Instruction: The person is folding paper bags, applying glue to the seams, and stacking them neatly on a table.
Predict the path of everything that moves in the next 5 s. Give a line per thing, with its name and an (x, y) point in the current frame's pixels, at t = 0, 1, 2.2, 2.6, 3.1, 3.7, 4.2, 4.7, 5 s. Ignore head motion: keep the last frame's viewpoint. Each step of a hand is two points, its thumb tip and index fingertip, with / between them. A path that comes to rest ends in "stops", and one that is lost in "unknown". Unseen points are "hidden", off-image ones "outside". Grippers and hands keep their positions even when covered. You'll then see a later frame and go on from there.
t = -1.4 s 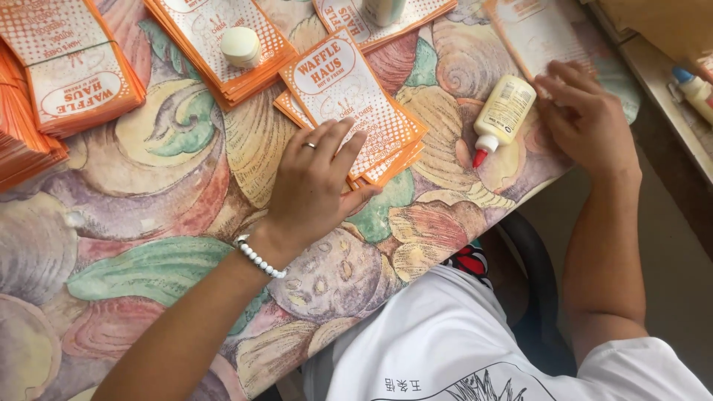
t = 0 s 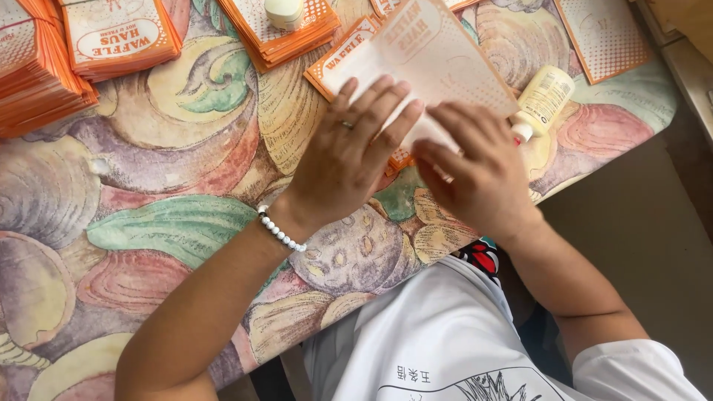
glue bottle with red tip: (541, 102) (539, 101) (483, 198) (474, 210) (477, 206) (514, 181) (523, 173) (534, 168) (532, 165)
unfolded waffle bag sheet: (429, 72) (411, 131) stops
left hand: (396, 136)/(420, 105) (398, 207)/(433, 161) (403, 216)/(437, 163) stops
right hand: (414, 150)/(419, 146) (532, 94)/(583, 67) (451, 201)/(464, 188) (449, 214)/(469, 189) (448, 210)/(508, 187) (492, 168)/(507, 165) (507, 162)/(539, 156) (520, 158)/(558, 154) (516, 155)/(550, 151)

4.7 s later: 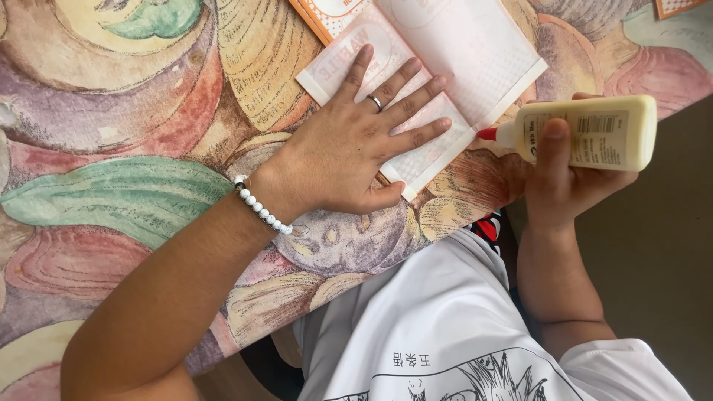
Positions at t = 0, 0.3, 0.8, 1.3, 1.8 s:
glue bottle with red tip: (577, 134) (576, 129) (675, 106) (628, 148) (479, 202)
unfolded waffle bag sheet: (423, 78) (425, 77) (401, 109) (424, 87) (414, 87)
left hand: (405, 192)/(452, 122) (407, 191)/(454, 122) (391, 168)/(432, 137) (412, 149)/(447, 145) (402, 181)/(422, 152)
right hand: (561, 120)/(614, 117) (558, 116)/(605, 113) (712, 95)/(687, 80) (602, 138)/(641, 121) (438, 203)/(466, 175)

